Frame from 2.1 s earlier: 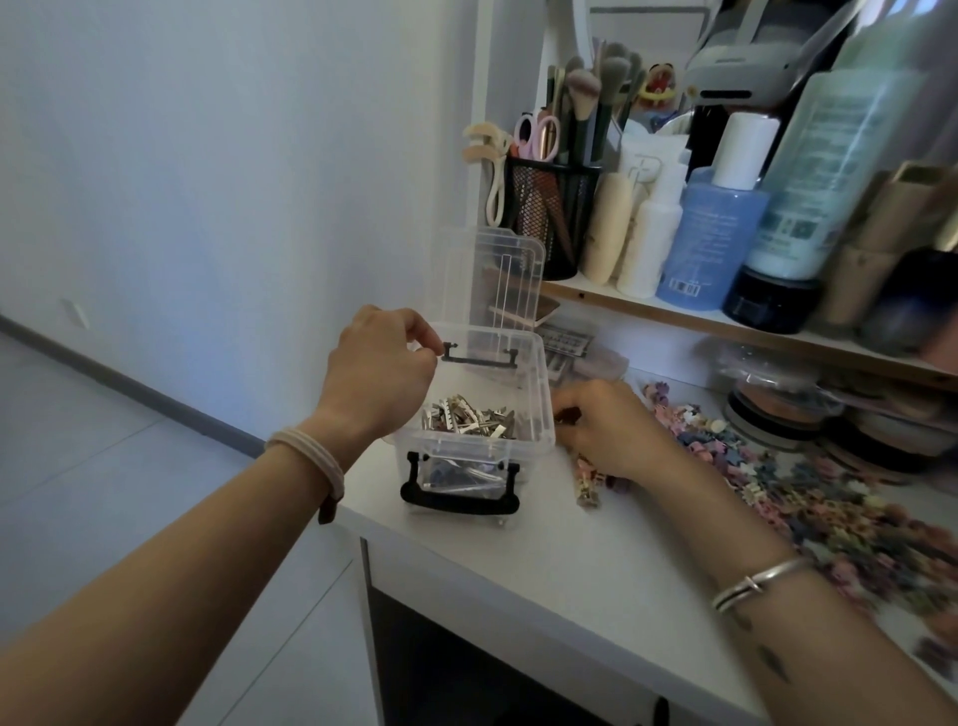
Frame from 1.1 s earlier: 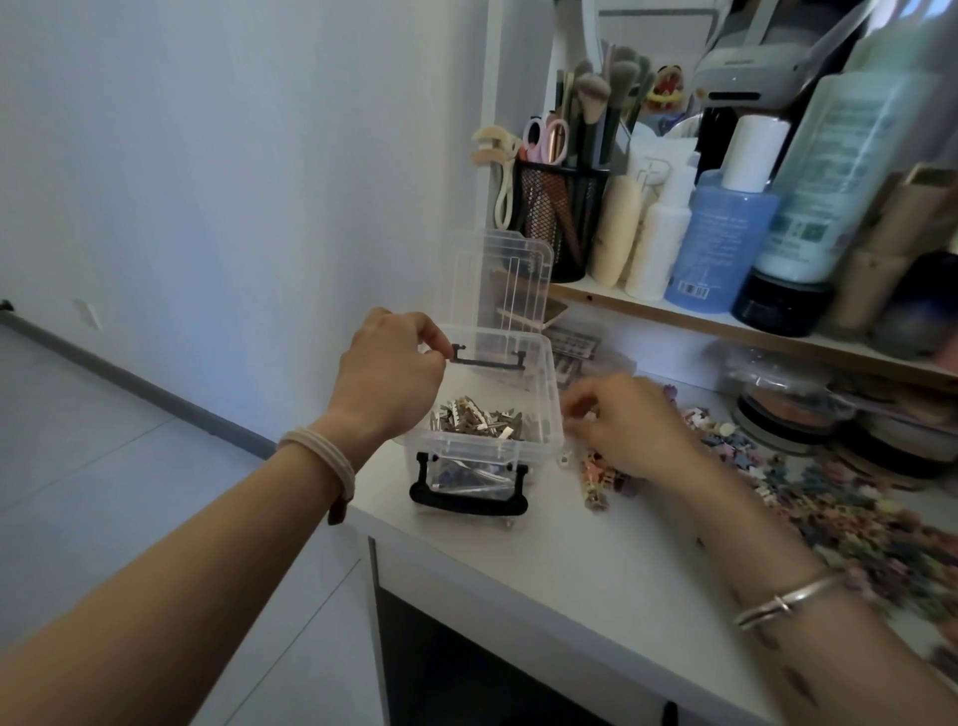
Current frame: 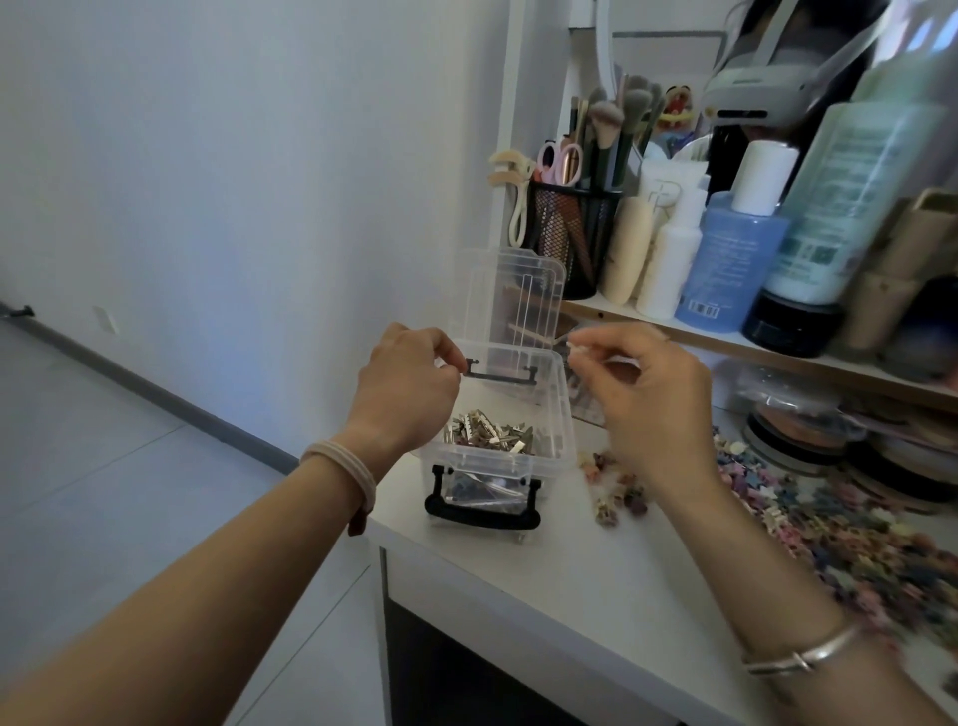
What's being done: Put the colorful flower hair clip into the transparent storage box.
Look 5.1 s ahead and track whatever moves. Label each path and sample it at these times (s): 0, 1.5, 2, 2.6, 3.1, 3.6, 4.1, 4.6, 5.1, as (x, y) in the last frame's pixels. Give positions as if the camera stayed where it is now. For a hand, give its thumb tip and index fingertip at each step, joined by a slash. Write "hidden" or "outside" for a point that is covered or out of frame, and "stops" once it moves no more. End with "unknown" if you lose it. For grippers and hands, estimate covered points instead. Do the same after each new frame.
transparent storage box: (495, 437) (494, 436) (497, 437) (515, 437) (514, 436) (517, 437) (514, 436) (514, 434) (522, 435)
left hand: (448, 358)/(472, 364) (446, 361)/(469, 363) (474, 368)/(482, 364) (478, 366)/(500, 365) (478, 369)/(500, 366) (477, 372)/(501, 367) (474, 383)/(498, 366) (489, 367)/(498, 365) (494, 366)/(503, 362)
right hand: (572, 349)/(562, 325) (592, 465)/(563, 472) (550, 382)/(546, 341) (587, 516)/(579, 485) (600, 489)/(585, 496) (566, 387)/(551, 362) (588, 392)/(572, 388) (606, 434)/(599, 433) (599, 509)/(577, 500)

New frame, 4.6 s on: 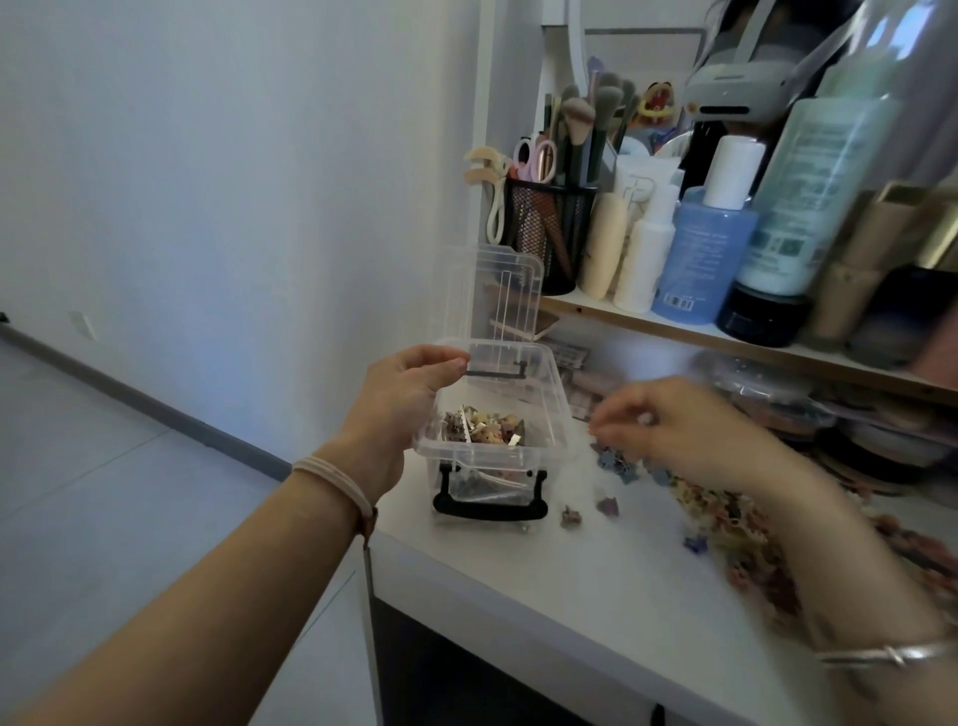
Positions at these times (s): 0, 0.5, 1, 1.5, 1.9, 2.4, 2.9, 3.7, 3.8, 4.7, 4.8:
transparent storage box: (494, 430) (502, 430) (506, 432) (517, 432) stops
left hand: (468, 363)/(477, 361) (474, 362)/(482, 358) (479, 363)/(490, 359) (491, 368)/(507, 363) stops
right hand: (585, 427)/(578, 426) (579, 501)/(559, 493) (598, 417)/(579, 399) (605, 435)/(586, 424) (608, 399)/(588, 376) (607, 446)/(590, 453) (598, 442)/(574, 430) (609, 399)/(583, 378) (609, 439)/(586, 428) (570, 368)/(571, 352) (570, 372)/(555, 351)

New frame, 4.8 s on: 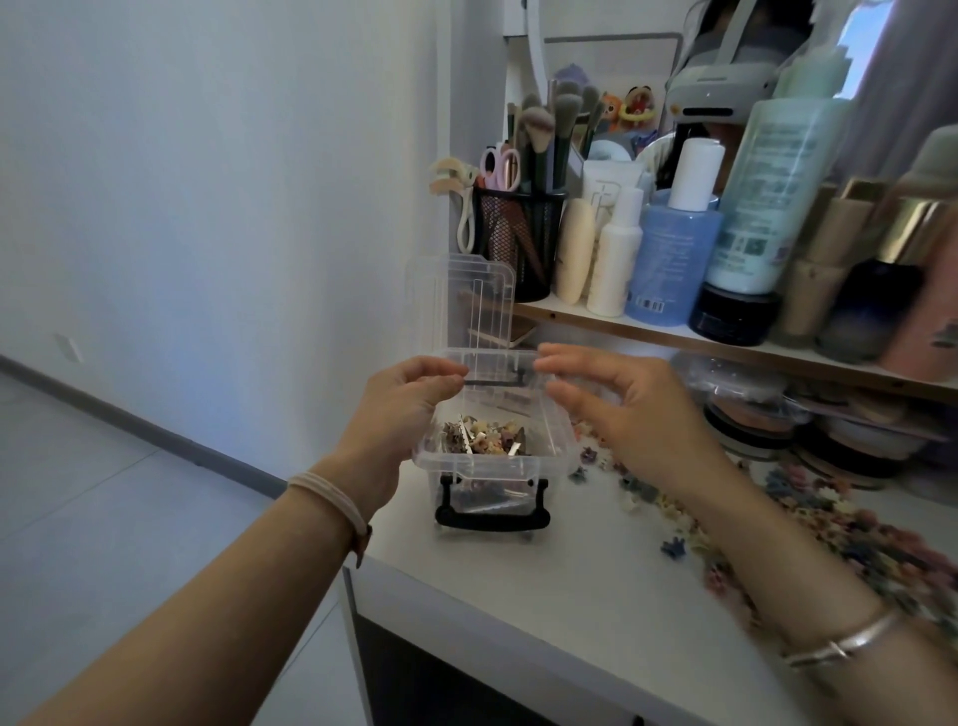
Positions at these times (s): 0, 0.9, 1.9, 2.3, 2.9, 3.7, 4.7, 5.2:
transparent storage box: (494, 440) (494, 441) (494, 439) (495, 439) (493, 439) (494, 439) (508, 448) (512, 449)
peach flower hair clip: hidden hidden (588, 454) (520, 425) (478, 511) stops
left hand: (463, 377)/(478, 372) (462, 378)/(476, 374) (461, 379)/(475, 373) (462, 379)/(476, 372) (462, 380)/(474, 375) (459, 381)/(476, 374) (475, 389)/(494, 382) (479, 388)/(497, 381)
right hand: (537, 380)/(521, 359) (538, 378)/(528, 343) (568, 448)/(561, 451) (541, 376)/(527, 341) (586, 457)/(574, 460) (610, 420)/(592, 408) (689, 402)/(662, 395) (702, 465)/(689, 445)

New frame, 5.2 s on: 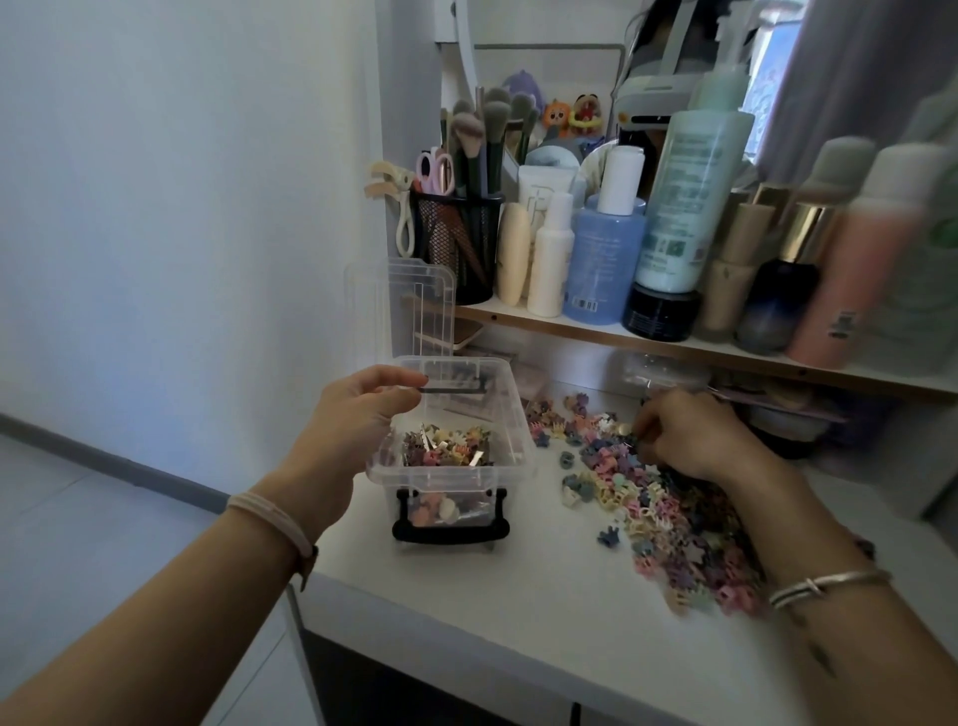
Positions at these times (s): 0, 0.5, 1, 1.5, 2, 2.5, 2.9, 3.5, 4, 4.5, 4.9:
long silver hair clip: (641, 436) (601, 381) hidden hidden hidden hidden hidden hidden hidden hidden hidden
right hand: (639, 456)/(627, 437) (591, 383)/(592, 358) (591, 394)/(571, 380) (635, 456)/(591, 433) (596, 406)/(585, 400) (618, 447)/(581, 432) (541, 382)/(537, 369) (526, 418)/(572, 369) (518, 406)/(538, 402) (561, 443)/(559, 450) (560, 426)/(585, 424)

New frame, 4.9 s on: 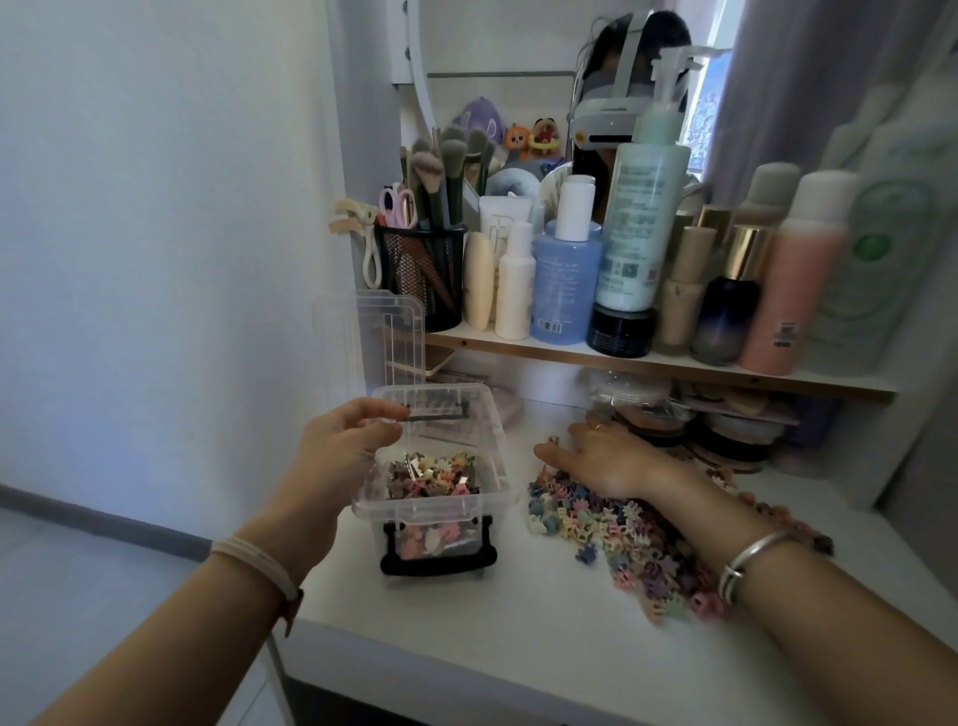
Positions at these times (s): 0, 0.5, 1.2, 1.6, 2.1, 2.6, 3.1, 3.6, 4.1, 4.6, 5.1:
transparent storage box: (434, 479) (437, 480) (436, 479) (445, 481) (465, 482) (465, 482) (465, 483) (450, 476) stops
left hand: (399, 422)/(415, 416) (399, 425)/(415, 417) (399, 426)/(415, 418) (404, 429)/(420, 418) (422, 428)/(440, 421) (422, 428)/(440, 421) (422, 428)/(440, 422) (400, 427)/(424, 417) (407, 427)/(429, 413) (407, 425)/(427, 419) (410, 427)/(424, 420)
right hand: (535, 446)/(559, 441) (541, 449)/(561, 482) (530, 450)/(542, 448) (544, 429)/(535, 427) (588, 441)/(565, 433) (594, 470)/(561, 471) (499, 391)/(488, 377) (559, 474)/(542, 468) (568, 479)/(555, 481) (461, 396)/(454, 380) (531, 488)/(503, 481)

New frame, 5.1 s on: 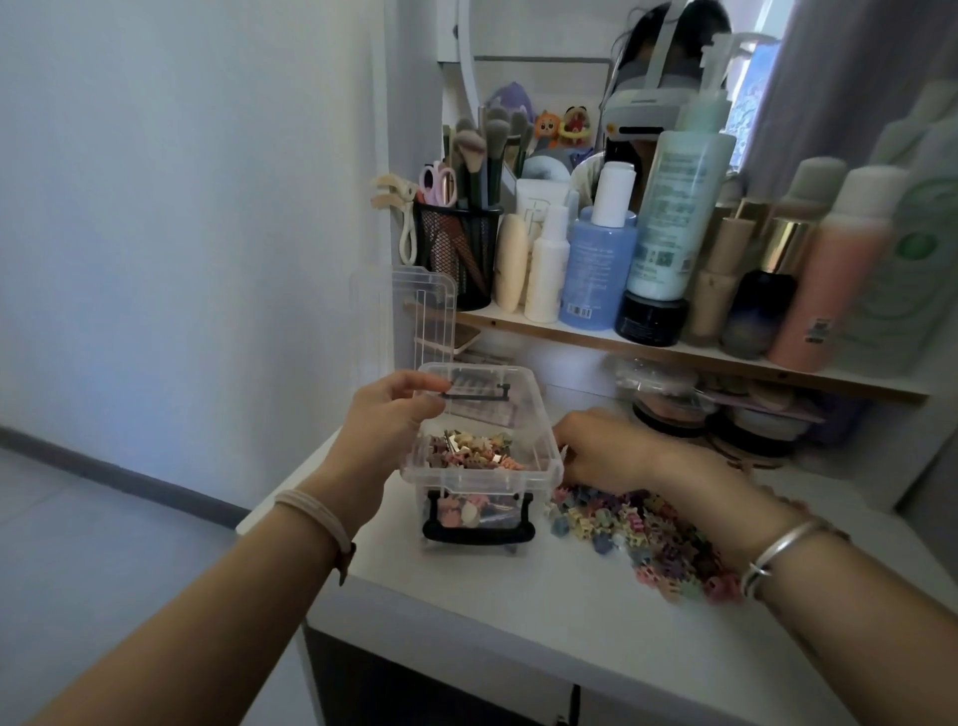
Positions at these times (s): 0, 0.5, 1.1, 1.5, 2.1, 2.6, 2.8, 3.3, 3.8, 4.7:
bunch of yellow and pink flower hair clips: hidden hidden hidden hidden (576, 488) (559, 390) (484, 427) hidden hidden hidden
blue flower hair clip: (560, 525) (560, 525) (560, 525) (560, 525) (560, 525) (560, 525) (560, 525) (561, 517) (532, 358) hidden
right hand: (552, 466)/(524, 459) (511, 373)/(499, 362) (533, 499)/(517, 474) (546, 406)/(539, 399) (558, 499)/(558, 479) (544, 386)/(536, 375) (498, 375)/(485, 362) (553, 521)/(531, 506) (521, 360)/(504, 346) (571, 487)/(558, 486)

